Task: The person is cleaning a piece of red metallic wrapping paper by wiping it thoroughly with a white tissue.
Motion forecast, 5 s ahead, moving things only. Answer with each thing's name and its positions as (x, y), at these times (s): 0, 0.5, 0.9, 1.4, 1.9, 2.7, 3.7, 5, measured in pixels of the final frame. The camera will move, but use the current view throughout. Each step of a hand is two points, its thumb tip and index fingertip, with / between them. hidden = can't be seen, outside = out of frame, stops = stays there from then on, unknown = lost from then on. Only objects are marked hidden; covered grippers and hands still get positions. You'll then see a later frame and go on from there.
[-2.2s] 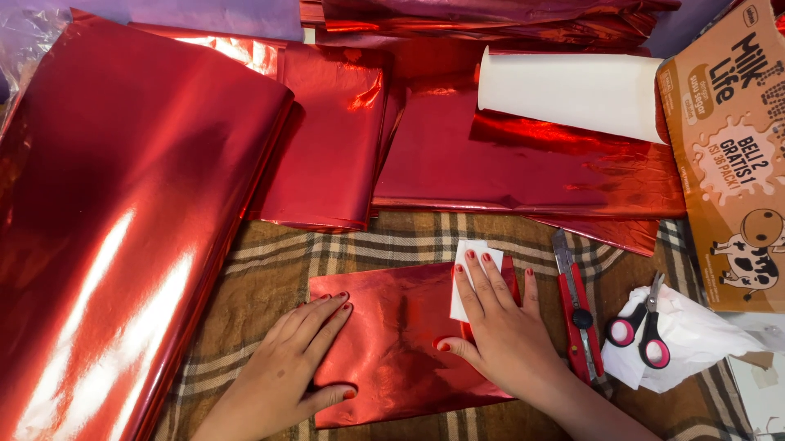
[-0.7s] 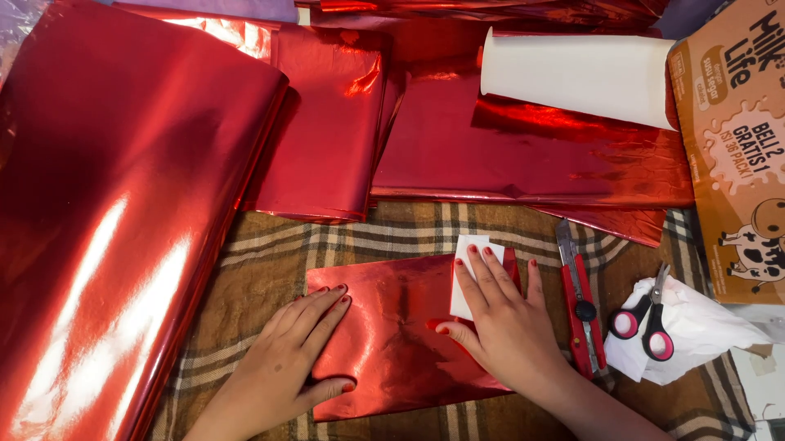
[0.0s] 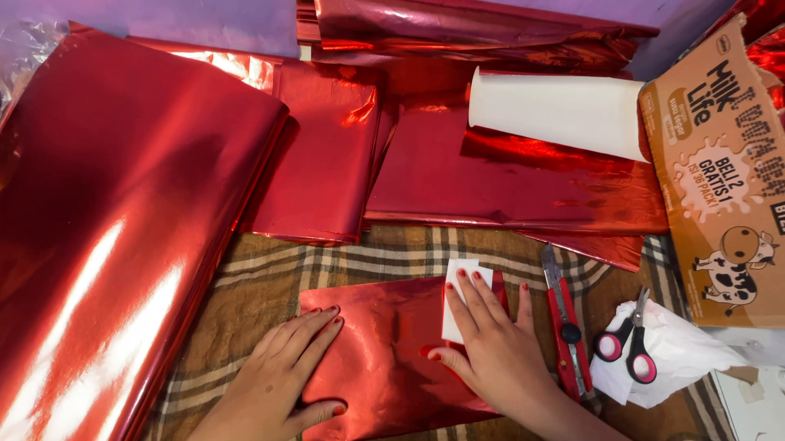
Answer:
folded white tissue: (466, 299) (438, 324) (485, 306) (471, 306) (422, 342) (445, 317) (416, 319) (457, 301)
right hand: (428, 354)/(450, 287) (412, 393)/(417, 320) (433, 356)/(469, 293) (422, 363)/(450, 294) (401, 413)/(403, 339) (405, 399)/(421, 307) (383, 406)/(397, 315) (411, 369)/(435, 292)

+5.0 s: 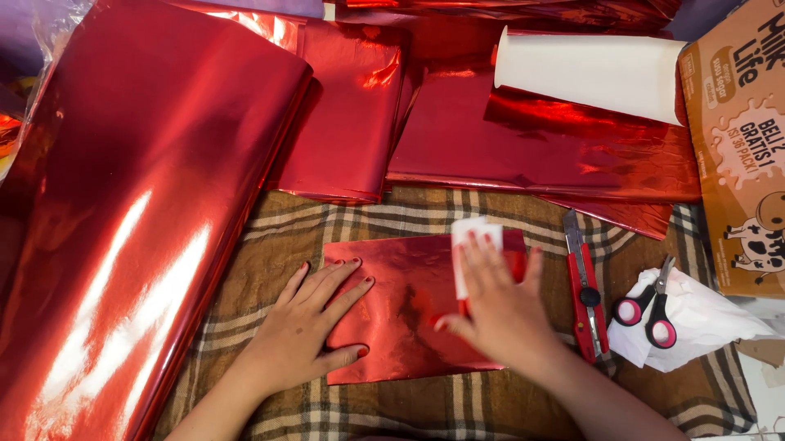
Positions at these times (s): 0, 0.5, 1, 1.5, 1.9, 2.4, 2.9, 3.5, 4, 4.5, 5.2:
folded white tissue: (477, 257) (430, 294) (474, 276) (437, 307) (505, 268) (430, 308) (502, 254) (494, 252) (504, 270) (516, 334) (510, 255)
right hand: (430, 323)/(456, 246) (412, 379)/(413, 291) (444, 343)/(456, 270) (436, 378)/(420, 306) (461, 326)/(489, 253) (425, 391)/(413, 309) (463, 305)/(481, 243) (449, 307)/(476, 240) (474, 324)/(484, 263) (537, 330)/(502, 328) (531, 276)/(498, 240)

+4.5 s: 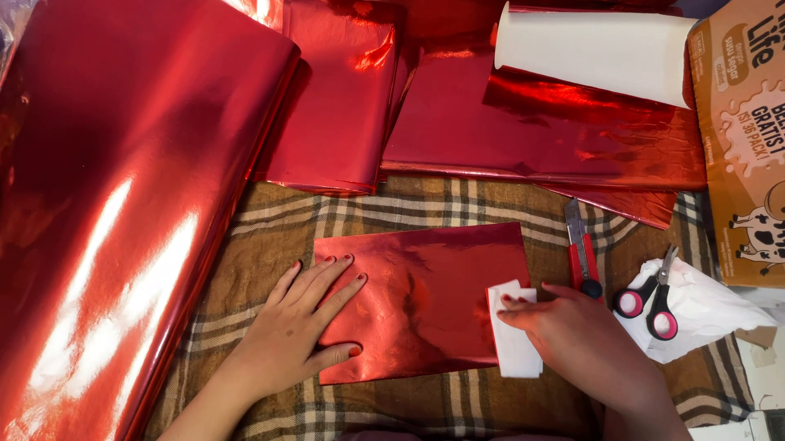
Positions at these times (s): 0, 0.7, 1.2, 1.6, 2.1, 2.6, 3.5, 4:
folded white tissue: (515, 328) (510, 248) (516, 285) (518, 270) (515, 287) (531, 354) (504, 229) (486, 342)
right hand: (537, 324)/(501, 321) (531, 269)/(497, 232) (518, 297)/(507, 276) (509, 272)/(507, 287) (500, 292)/(504, 304) (524, 359)/(529, 373) (506, 253)/(486, 235) (476, 357)/(476, 348)

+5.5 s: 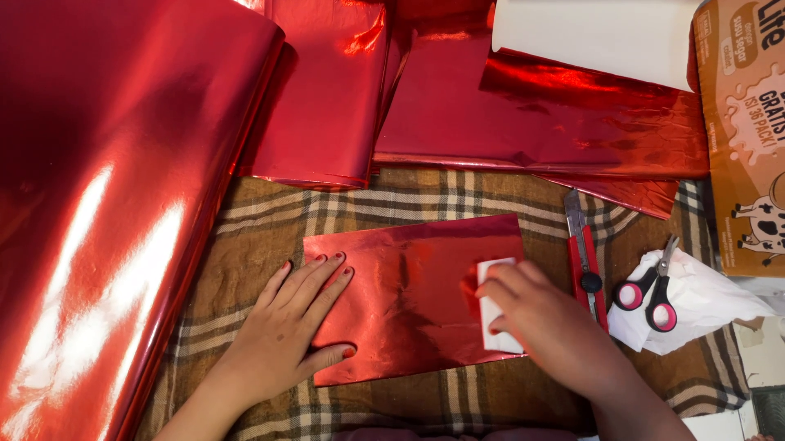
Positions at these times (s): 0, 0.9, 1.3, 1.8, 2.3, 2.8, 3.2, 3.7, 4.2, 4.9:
small red metallic paper sheet: (418, 299) (418, 298) (418, 300) (417, 301) (412, 291) (408, 287) (396, 286) (398, 282) (426, 298) (423, 311)
folded white tissue: (502, 305) (477, 245) (426, 277) (450, 261) (482, 274) (475, 275) (463, 289) (455, 270) (411, 336) (413, 314)
left hand: (355, 349)/(351, 274) (355, 349)/(349, 274) (354, 349)/(349, 274) (355, 350)/(348, 272) (332, 304)/(340, 287) (355, 332)/(362, 274) (380, 337)/(369, 277) (391, 346)/(369, 273) (384, 369)/(390, 279) (380, 359)/(381, 276)
right hand: (496, 326)/(482, 298) (456, 285)/(464, 242) (407, 344)/(407, 280) (453, 300)/(433, 262) (467, 313)/(471, 268) (466, 308)/(469, 264) (458, 318)/(454, 283) (480, 308)/(448, 261) (416, 354)/(401, 351) (443, 338)/(400, 325)

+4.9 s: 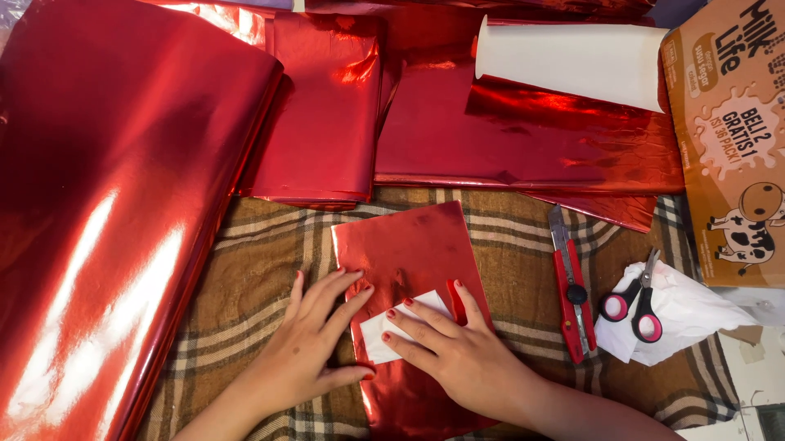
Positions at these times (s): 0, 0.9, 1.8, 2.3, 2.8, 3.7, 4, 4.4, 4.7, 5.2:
folded white tissue: (405, 327) (406, 392) (469, 302) (423, 389) (442, 336) (475, 302) (487, 266) (423, 381) (482, 292) (432, 325)
left hand: (373, 373)/(373, 290) (365, 377)/(359, 299) stops
right hand: (434, 351)/(392, 338) (413, 391)/(401, 387) (466, 315)/(456, 293) (425, 418)/(414, 406) (435, 345)/(430, 349) (472, 310)/(474, 318) (499, 289)/(482, 281) (439, 395)/(432, 402) (483, 296)/(476, 311) (432, 351)/(418, 347)

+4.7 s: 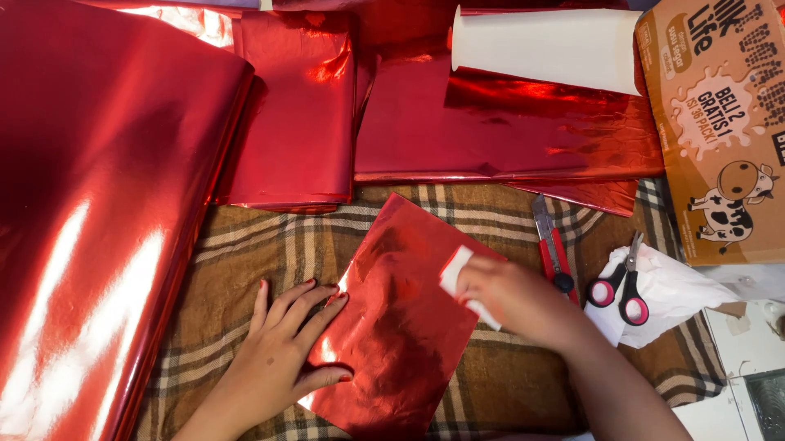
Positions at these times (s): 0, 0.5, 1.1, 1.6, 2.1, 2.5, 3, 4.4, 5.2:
small red metallic paper sheet: (397, 318) (403, 319) (408, 318) (409, 316) (411, 316) (419, 316) (411, 316) (399, 328) (398, 320)
folded white tissue: (470, 287) (420, 323) (419, 288) (403, 312) (420, 303) (378, 384) (447, 255) (451, 224) (436, 249)
left hand: (352, 377)/(345, 299) (349, 369)/(346, 299) (338, 348)/(348, 294) (356, 373)/(350, 298) (359, 374)/(354, 298) (361, 373)/(357, 299) (362, 375)/(356, 308) (363, 381)/(362, 337) (362, 380)/(360, 333)
right hand: (471, 291)/(464, 306) (421, 350)/(407, 347) (437, 304)/(404, 286) (413, 343)/(386, 323) (430, 323)/(405, 298) (372, 388)/(356, 381) (464, 271)/(437, 241) (463, 261)/(439, 212) (466, 301)/(418, 253)

